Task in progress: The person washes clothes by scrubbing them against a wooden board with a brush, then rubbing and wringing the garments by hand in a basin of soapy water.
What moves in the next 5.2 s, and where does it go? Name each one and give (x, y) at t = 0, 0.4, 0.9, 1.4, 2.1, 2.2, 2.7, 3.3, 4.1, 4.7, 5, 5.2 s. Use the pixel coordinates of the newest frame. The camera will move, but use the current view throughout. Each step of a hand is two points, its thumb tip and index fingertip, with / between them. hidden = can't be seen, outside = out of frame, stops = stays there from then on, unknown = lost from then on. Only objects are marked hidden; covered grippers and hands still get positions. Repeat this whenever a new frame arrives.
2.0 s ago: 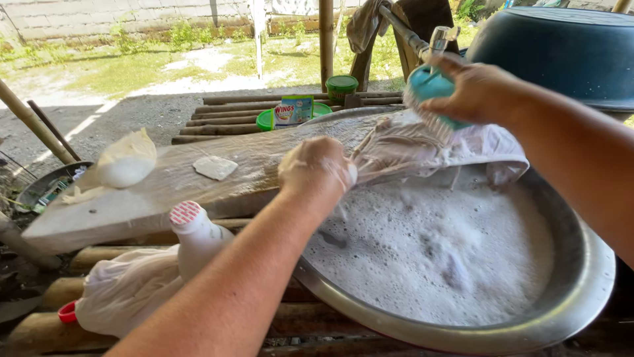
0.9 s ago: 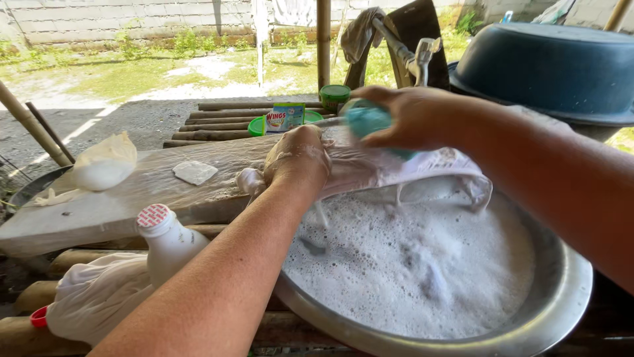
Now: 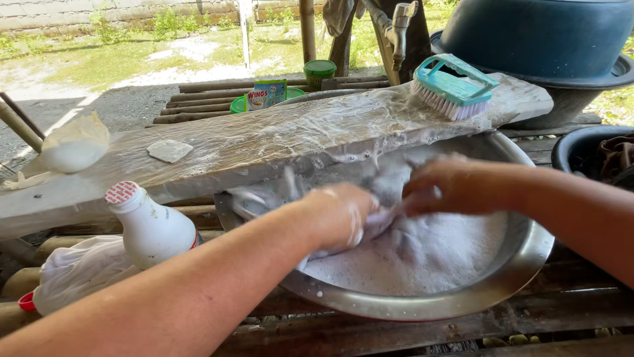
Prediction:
pale lilac garment: (381, 220) (381, 238) (374, 203) (382, 205) (372, 158) (386, 195) (391, 216) (384, 214) (402, 171) (395, 193) (402, 179) (403, 178)
left hand: (352, 231)/(368, 224) (382, 203)/(391, 198) (391, 133)/(395, 151) (421, 163)/(421, 176) (328, 82)/(354, 111) (360, 129)/(380, 155) (402, 148)/(424, 165) (397, 148)/(398, 169) (406, 121)/(408, 125) (402, 147)/(407, 162) (392, 123)/(401, 135) (393, 129)/(403, 130)
right hand: (410, 215)/(401, 207) (403, 204)/(402, 211) (376, 140)/(377, 135) (366, 133)/(363, 137) (466, 117)/(433, 147) (448, 115)/(428, 132) (388, 115)/(390, 146) (379, 137)/(380, 133) (417, 117)/(416, 102) (380, 125)/(387, 134) (412, 109)/(395, 121) (412, 120)/(407, 111)

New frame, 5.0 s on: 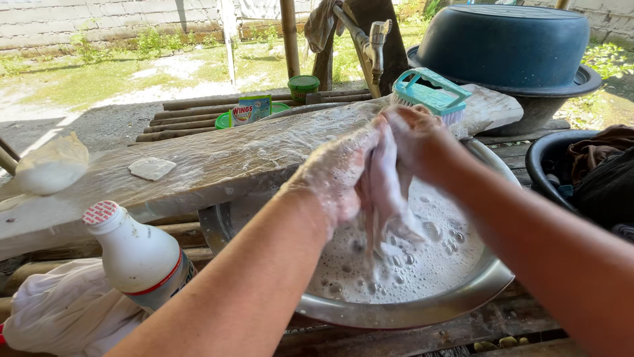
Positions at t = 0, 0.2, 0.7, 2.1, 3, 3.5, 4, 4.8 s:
pale lilac garment: (384, 183) (384, 182) (387, 195) (401, 192) (393, 194) (369, 255) (333, 206) (380, 229)
left hand: (372, 128)/(381, 140) (373, 135)/(383, 136) (400, 157)/(407, 165) (373, 139)/(381, 156) (340, 185)/(355, 184) (361, 209)/(371, 197) (373, 174)/(383, 176) (376, 267)/(346, 215)
right hand: (392, 115)/(376, 127) (391, 126)/(387, 117) (370, 147)/(375, 132) (384, 125)/(372, 126) (396, 160)/(404, 156) (396, 253)/(363, 235) (322, 157)/(322, 134) (399, 205)/(392, 206)

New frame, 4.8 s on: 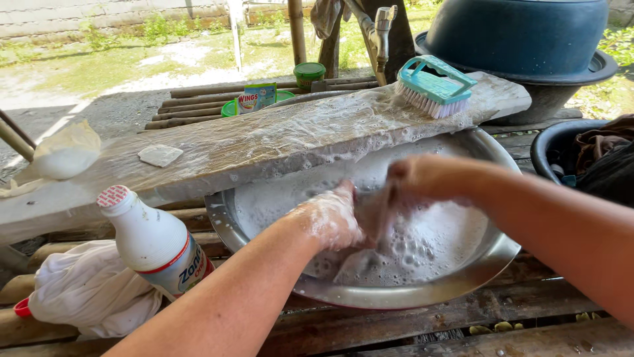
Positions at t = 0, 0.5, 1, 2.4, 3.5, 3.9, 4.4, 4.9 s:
pale lilac garment: (374, 216) (385, 94) (398, 140) (404, 151) (481, 157) outside outside outside
left hand: (369, 253)/(342, 202) (400, 88)/(398, 93) (407, 171)/(385, 139) (380, 110)/(393, 127) (477, 112)/(441, 110) outside outside/(633, 150) (600, 136)/(607, 118)
right hand: (394, 192)/(387, 194) (421, 120)/(389, 125) (443, 84)/(409, 98) (399, 109)/(384, 118) (486, 128)/(457, 137) outside outside outside

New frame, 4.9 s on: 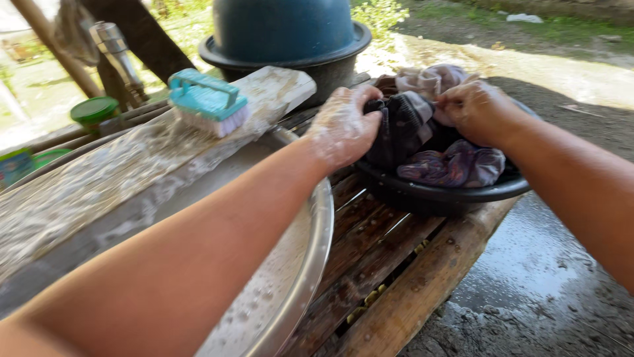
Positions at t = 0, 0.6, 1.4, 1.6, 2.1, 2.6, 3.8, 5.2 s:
pink Minnie Mouse sock: hidden hidden (157, 283) (151, 242) (131, 268) (159, 246) (154, 275) (99, 232)
left hand: (372, 119)/(372, 100) (244, 290)/(237, 271) (143, 249)/(165, 258) (149, 241)/(170, 252) (103, 226)/(156, 232) (125, 258)/(136, 261) (125, 283)/(136, 270) (9, 239)/(44, 234)
right hand: (446, 109)/(440, 105) (382, 121)/(387, 111) (142, 213)/(139, 224) (122, 187)/(117, 198) (178, 280)/(129, 232) (127, 192)/(140, 213) (147, 269)/(148, 264) (145, 149)/(132, 170)

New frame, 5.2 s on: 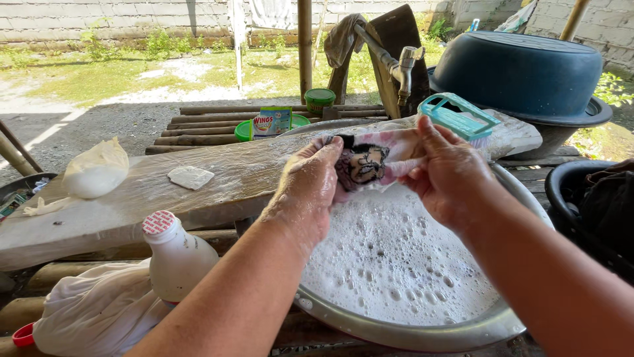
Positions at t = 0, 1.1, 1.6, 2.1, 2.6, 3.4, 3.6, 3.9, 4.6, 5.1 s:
teal scrub brush: (459, 119) (459, 119) (459, 119) (459, 119) (459, 119) (459, 119) (447, 128) (431, 120) (332, 152) (340, 143)
pink Minnie Mouse sock: (371, 161) (356, 155) (348, 161) (347, 159) (345, 158) (348, 159) (354, 157) (352, 154) (319, 174) (320, 164)
left hand: (340, 140)/(350, 147) (331, 141)/(327, 148) (323, 147)/(317, 157) (317, 149)/(309, 143) (310, 150)/(305, 136) (311, 163)/(307, 155) (313, 166)/(299, 150) (318, 163)/(305, 149) (307, 174)/(303, 174) (304, 176)/(300, 179)
right hand: (426, 121)/(402, 132) (392, 118)/(390, 126) (374, 156)/(374, 151) (382, 135)/(386, 131) (377, 145)/(380, 141) (377, 146)/(379, 142) (414, 115)/(430, 86) (413, 134)/(434, 88) (329, 167)/(302, 122) (331, 165)/(309, 123)

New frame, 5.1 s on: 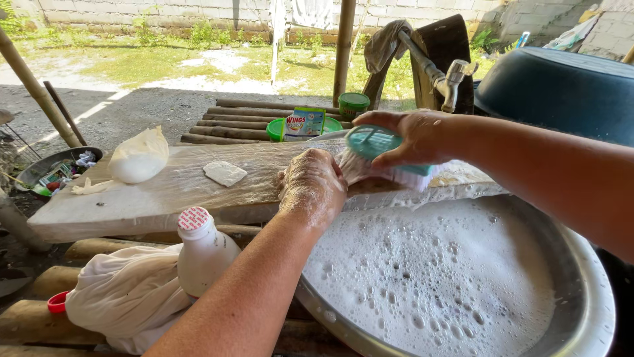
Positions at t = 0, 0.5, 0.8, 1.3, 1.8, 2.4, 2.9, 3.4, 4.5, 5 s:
teal scrub brush: (388, 155) (409, 148) (397, 156) (412, 154) (444, 157) (464, 160) (435, 150) (441, 139) (410, 166) (432, 162)
pink Minnie Mouse sock: (359, 171) (369, 165) (363, 174) (369, 167) (381, 166) (410, 162) (388, 167) (386, 169) (367, 176) (378, 175)
left hand: (341, 181)/(336, 183) (345, 182)/(344, 183) (344, 180)/(342, 182) (348, 182)/(346, 184) (348, 182)/(344, 181) (398, 149)/(393, 146) (353, 191)/(349, 174) (353, 188)/(341, 180) (361, 194)/(346, 182) (356, 187)/(349, 182)
right hand: (371, 174)/(353, 128) (384, 166)/(367, 122) (382, 174)/(362, 130) (389, 168)/(379, 127) (412, 167)/(410, 127) (432, 169)/(438, 122) (412, 172)/(411, 115) (420, 165)/(415, 118) (396, 182)/(386, 131) (408, 170)/(409, 128)

